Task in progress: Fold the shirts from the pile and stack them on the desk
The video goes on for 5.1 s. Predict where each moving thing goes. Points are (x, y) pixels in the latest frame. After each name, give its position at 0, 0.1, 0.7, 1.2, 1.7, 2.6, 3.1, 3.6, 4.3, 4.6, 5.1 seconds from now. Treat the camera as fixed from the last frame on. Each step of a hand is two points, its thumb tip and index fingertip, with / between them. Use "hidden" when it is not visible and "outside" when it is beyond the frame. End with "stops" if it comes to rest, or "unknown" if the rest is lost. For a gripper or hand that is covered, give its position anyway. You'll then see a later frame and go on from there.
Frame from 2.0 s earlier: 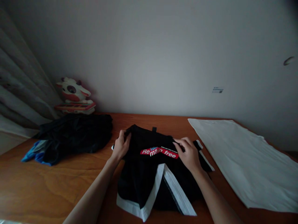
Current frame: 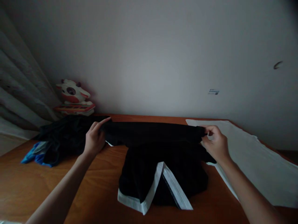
black T-shirt with red logo and white trim: (159, 161) (158, 164) (160, 155) (158, 152) (158, 159) (158, 160) (158, 160) (159, 163) (159, 168) (158, 170) (158, 163)
left hand: (105, 129)/(110, 121) (107, 141)/(113, 137) (120, 112)/(118, 106) (135, 148)/(136, 143) (127, 141)/(127, 139) (123, 143)/(121, 137) (123, 145)/(122, 137) (129, 130)/(131, 127) (126, 138)/(129, 135) (120, 148)/(129, 141) (129, 121)/(132, 118)
right hand: (199, 134)/(202, 133) (200, 141)/(201, 139) (183, 127)/(185, 124) (180, 144)/(182, 138) (187, 141)/(189, 144) (203, 129)/(207, 132) (206, 133)/(209, 129) (193, 134)/(194, 134) (192, 141)/(190, 139) (196, 155)/(187, 150) (184, 133)/(182, 132)

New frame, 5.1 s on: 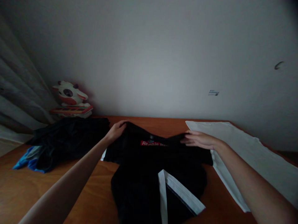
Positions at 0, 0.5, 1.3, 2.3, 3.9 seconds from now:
black T-shirt with red logo and white trim: (157, 168) (158, 164) (159, 160) (160, 168) (162, 168)
left hand: (128, 124)/(130, 121) (136, 136)/(128, 127) (132, 131)/(132, 129) (101, 192)/(106, 186) (123, 213)/(126, 203)
right hand: (184, 136)/(182, 135) (174, 143)/(179, 137) (181, 137)/(183, 133) (214, 195)/(204, 182) (197, 189)/(191, 175)

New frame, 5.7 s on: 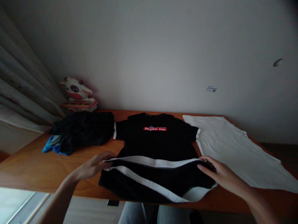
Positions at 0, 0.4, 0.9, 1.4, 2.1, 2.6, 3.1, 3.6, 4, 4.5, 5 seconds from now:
black T-shirt with red logo and white trim: (157, 156) (156, 157) (156, 156) (155, 154) (155, 154) (154, 154) (153, 152) (154, 152) (150, 151) (150, 150) (153, 151)
right hand: (199, 165)/(197, 161) (188, 168)/(188, 160) (192, 150)/(191, 151) (190, 157)/(190, 154) (190, 131)/(197, 133) (197, 125)/(198, 125) (179, 141)/(176, 134) (183, 142)/(180, 135) (186, 142)/(181, 136) (184, 141)/(180, 137) (180, 141)/(180, 136)

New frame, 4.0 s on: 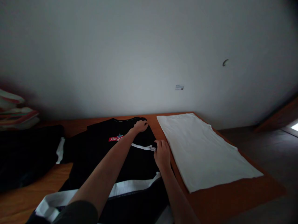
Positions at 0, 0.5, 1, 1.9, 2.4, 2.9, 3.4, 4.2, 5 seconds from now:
left hand: (146, 124)/(147, 124) (144, 125)/(146, 121) (132, 134)/(135, 131) (142, 142)/(145, 136) (109, 150)/(112, 141) (69, 147)/(63, 147) (92, 146)/(95, 140) (80, 161)/(84, 156) (80, 166)/(90, 157)
right hand: (159, 149)/(154, 142) (157, 148)/(153, 143) (152, 149)/(152, 143) (148, 149)/(148, 142) (150, 149)/(148, 144) (150, 149)/(149, 145) (150, 149)/(149, 145) (121, 140)/(123, 140) (114, 141)/(119, 141)

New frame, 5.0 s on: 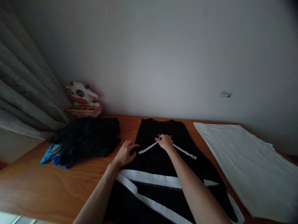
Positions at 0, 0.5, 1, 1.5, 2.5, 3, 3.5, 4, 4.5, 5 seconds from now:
black T-shirt with red logo and white trim: (163, 168) (163, 167) (165, 166) (165, 165) (165, 167) (164, 163) (166, 160) (168, 161) stops
left hand: (134, 151)/(140, 146) (139, 150)/(141, 148) (137, 145)/(140, 141) (151, 133)/(149, 127) (151, 145)/(149, 137) (151, 141)/(149, 134) (147, 142)/(147, 140) (124, 172)/(120, 167) (111, 174)/(108, 163) (119, 178)/(119, 167)
right hand: (156, 138)/(159, 138) (154, 142)/(154, 139) (145, 155)/(143, 149) (145, 156)/(142, 149) (163, 145)/(162, 143) (173, 147)/(178, 139) (185, 145)/(184, 144) (221, 186)/(221, 185) (237, 193)/(233, 185) (230, 207)/(225, 191)

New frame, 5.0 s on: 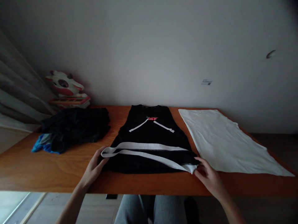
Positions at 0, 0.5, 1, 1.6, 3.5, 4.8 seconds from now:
right hand: (195, 168)/(194, 158) (207, 156)/(206, 150) (199, 162)/(196, 164) (209, 163)/(201, 159) (209, 155)/(207, 154) (201, 174)/(189, 167)

